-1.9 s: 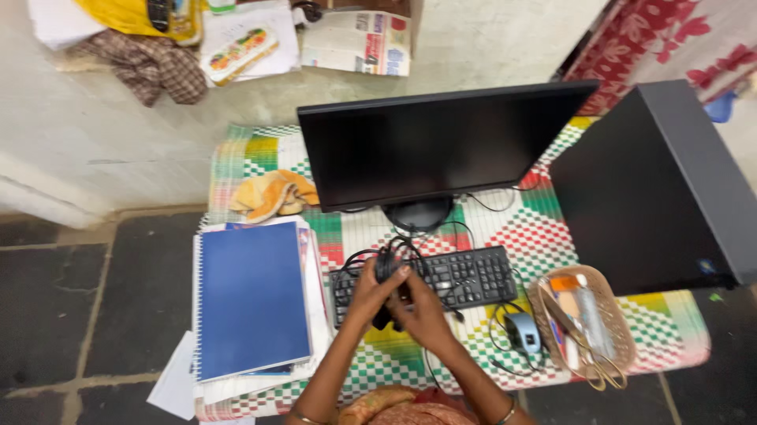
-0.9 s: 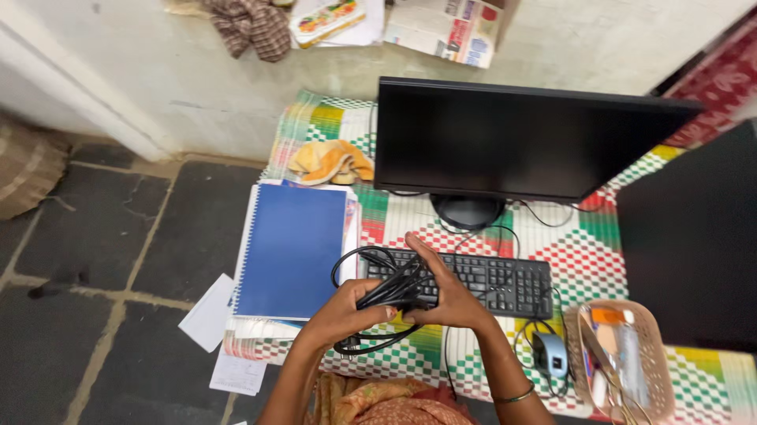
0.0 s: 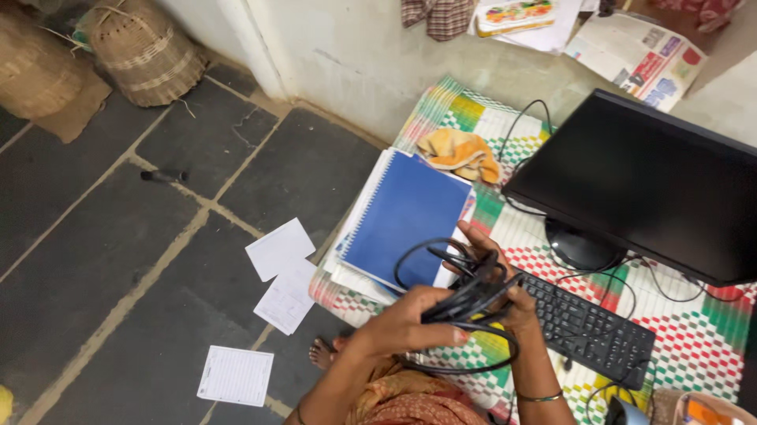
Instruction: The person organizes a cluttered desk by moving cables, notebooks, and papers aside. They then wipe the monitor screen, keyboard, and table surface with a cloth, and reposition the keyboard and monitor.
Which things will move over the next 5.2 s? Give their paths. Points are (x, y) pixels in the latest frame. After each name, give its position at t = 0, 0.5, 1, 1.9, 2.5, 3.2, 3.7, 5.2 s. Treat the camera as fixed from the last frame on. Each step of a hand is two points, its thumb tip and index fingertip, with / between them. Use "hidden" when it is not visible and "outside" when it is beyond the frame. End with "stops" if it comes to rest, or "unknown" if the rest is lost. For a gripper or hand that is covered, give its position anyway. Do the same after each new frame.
coiled black power cables: (461, 301) (314, 292) (278, 217) (341, 78) (388, 41) outside outside (598, 16)
left hand: (459, 339)/(469, 327) (266, 265)/(279, 276) (231, 174)/(241, 184) (320, 26)/(327, 30) outside outside outside (414, 108)/(419, 125)
right hand: (510, 290)/(469, 227) (366, 267)/(350, 256) (291, 205)/(306, 182) (368, 60)/(378, 62) (413, 33)/(424, 40) outside outside (389, 175)/(398, 186)

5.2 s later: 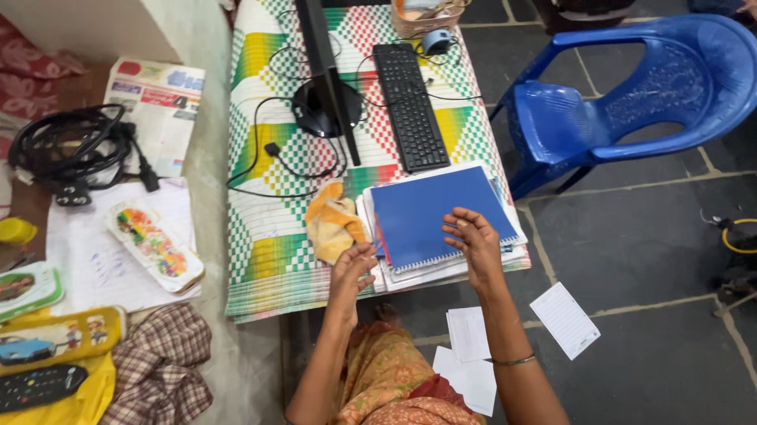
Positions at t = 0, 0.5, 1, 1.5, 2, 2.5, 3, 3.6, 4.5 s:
notebook stack with blue spiral cover: (438, 216) (436, 209) (441, 206) (434, 217) (450, 235) (448, 226) (457, 215) (461, 220) (391, 257)
left hand: (364, 257)/(367, 248) (401, 262)/(374, 236) (363, 234)/(359, 239) (385, 235)/(380, 245) (418, 277)/(398, 274) (410, 244)/(388, 255) (422, 228)/(396, 242) (423, 244)/(398, 259) (333, 318)/(315, 328)
right hand: (461, 221)/(456, 212) (443, 261)/(429, 224) (445, 237)/(442, 226) (478, 218)/(494, 201) (492, 214)/(514, 202) (493, 214)/(511, 210) (500, 207)/(510, 213) (505, 213)/(507, 217) (442, 250)/(450, 237)

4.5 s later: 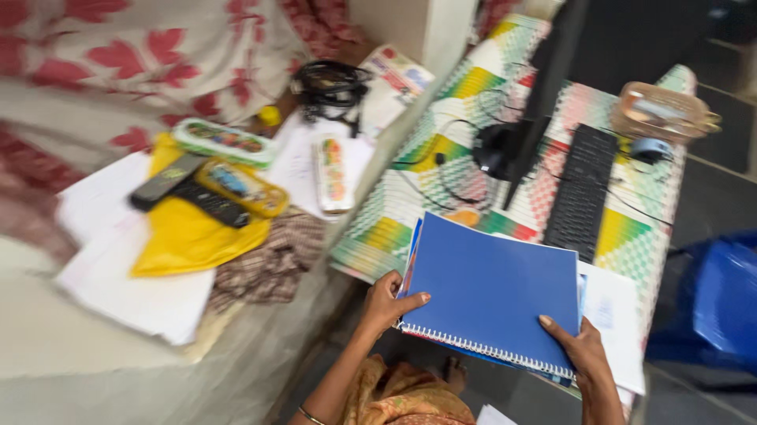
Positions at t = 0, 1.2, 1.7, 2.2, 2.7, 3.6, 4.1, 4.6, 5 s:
notebook stack with blue spiral cover: (493, 293) (246, 184) (245, 191) (248, 188) (239, 160) stops
stack of white files and papers: (606, 321) (606, 321) (606, 321) (606, 321) (606, 321) (606, 321) (553, 300) (554, 298) (560, 300)
left hand: (426, 297)/(405, 295) (125, 232)/(129, 257) (158, 225)/(136, 230) (251, 216)/(199, 184) (225, 187)/(194, 159) (487, 264)/(489, 219) (500, 283)/(478, 260) (505, 284)/(478, 272) (502, 288)/(467, 278)
right hand: (544, 319)/(556, 318) (250, 128)/(247, 107) (249, 134)/(252, 103) (258, 134)/(257, 95) (267, 146)/(269, 110) (625, 303)/(612, 253) (647, 297)/(651, 286) (612, 306)/(642, 314) (614, 311)/(640, 316)

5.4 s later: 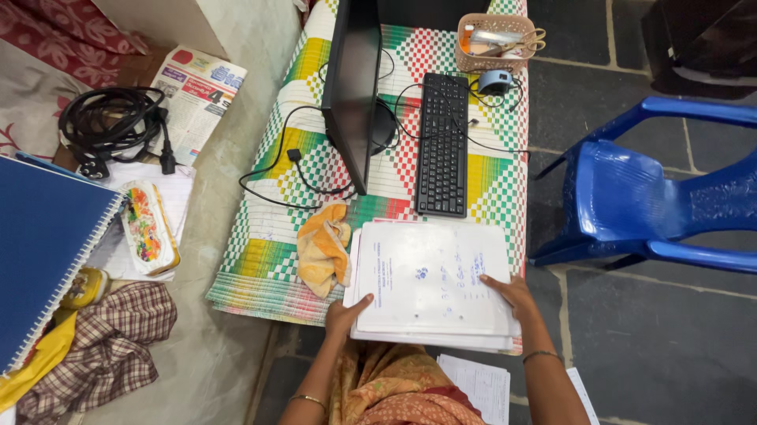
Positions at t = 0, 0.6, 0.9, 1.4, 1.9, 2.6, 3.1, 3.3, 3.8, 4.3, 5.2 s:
stack of white files and papers: (432, 281) (441, 282) (444, 282) (443, 282) (437, 285) (403, 324) (396, 317) (396, 317) (408, 320) (426, 322) (367, 392)
left hand: (370, 299)/(362, 306) (382, 286)/(373, 278) (386, 279)/(378, 271) (384, 272)/(369, 276) (379, 288)/(373, 276) (336, 341)/(331, 319) (336, 326)/(333, 311) (338, 320)/(339, 310) (353, 319)/(343, 299) (369, 325)/(355, 291) outside
right hand: (480, 280)/(490, 278) (491, 290)/(499, 292) (493, 293)/(500, 292) (493, 294)/(496, 291) (489, 298)/(487, 296) (466, 320)/(461, 310) (457, 316)/(457, 310) (455, 314)/(453, 313) (461, 324)/(455, 324) (481, 335)/(468, 327) (452, 328)/(432, 289)

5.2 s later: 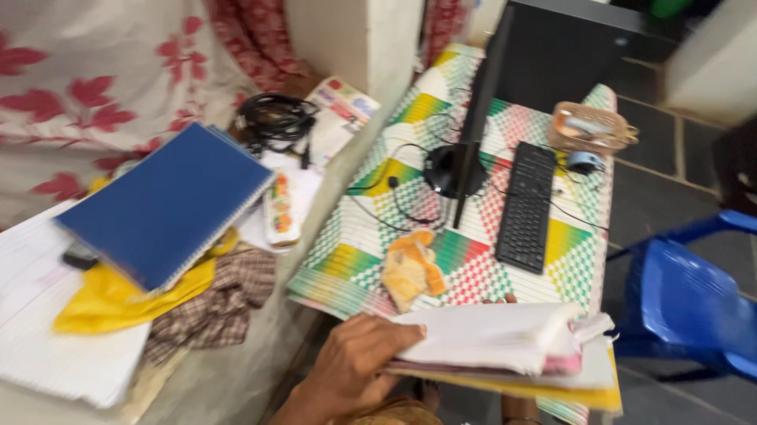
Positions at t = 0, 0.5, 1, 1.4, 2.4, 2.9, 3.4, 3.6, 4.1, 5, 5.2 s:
stack of white files and papers: (497, 342) (398, 316) (315, 278) (232, 229) (209, 231) (204, 227) (205, 234) (199, 234) (183, 196) stops
orange and yellow cloth: (412, 268) (412, 268) (412, 268) (412, 268) (412, 268) (412, 268) (412, 268) (412, 268) (412, 268) (406, 253) (403, 263)
left hand: (394, 372)/(416, 333) (280, 384)/(262, 346) (180, 348)/(153, 333) (75, 314)/(61, 310) (175, 295)/(113, 271) (176, 290)/(124, 270) (178, 285)/(142, 269) (188, 280)/(152, 264) (214, 296)/(243, 255) (432, 288)/(421, 266) (440, 291)/(422, 269)
right hand: (542, 343)/(524, 304) (439, 316)/(428, 298) (339, 241)/(340, 239) (211, 154)/(232, 163) (173, 166)/(177, 125) (197, 201)/(196, 204) (187, 203)/(189, 204) (186, 203)/(187, 206) (312, 242)/(299, 248) (562, 268)/(536, 272) (592, 256)/(566, 262)

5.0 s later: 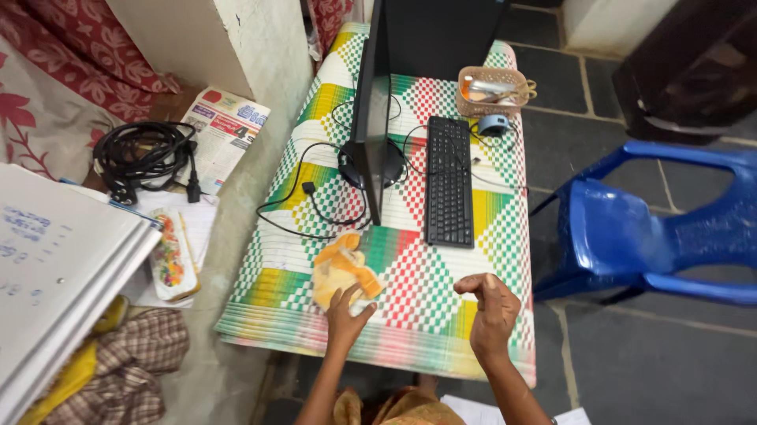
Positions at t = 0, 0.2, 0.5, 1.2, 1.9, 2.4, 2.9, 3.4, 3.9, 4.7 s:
orange and yellow cloth: (343, 272) (346, 276) (350, 271) (424, 287) (451, 275) (453, 284) (473, 285) (520, 271) (576, 221) (514, 195)
left hand: (375, 306)/(360, 284) (387, 300)/(365, 280) (375, 304)/(364, 281) (428, 308)/(427, 304) (486, 292)/(472, 291) (489, 285)/(470, 297) (503, 285)/(488, 301) (518, 246)/(517, 247) (545, 202)/(549, 201) (468, 227)/(448, 245)
right hand: (493, 279)/(468, 286) (522, 253)/(498, 263) (523, 245)/(501, 257) (562, 252)/(538, 263) (630, 187)/(612, 200) (641, 179)/(621, 192) (602, 173)/(588, 191) (590, 212)/(567, 200) (590, 209)/(567, 193) (514, 186)/(499, 178)

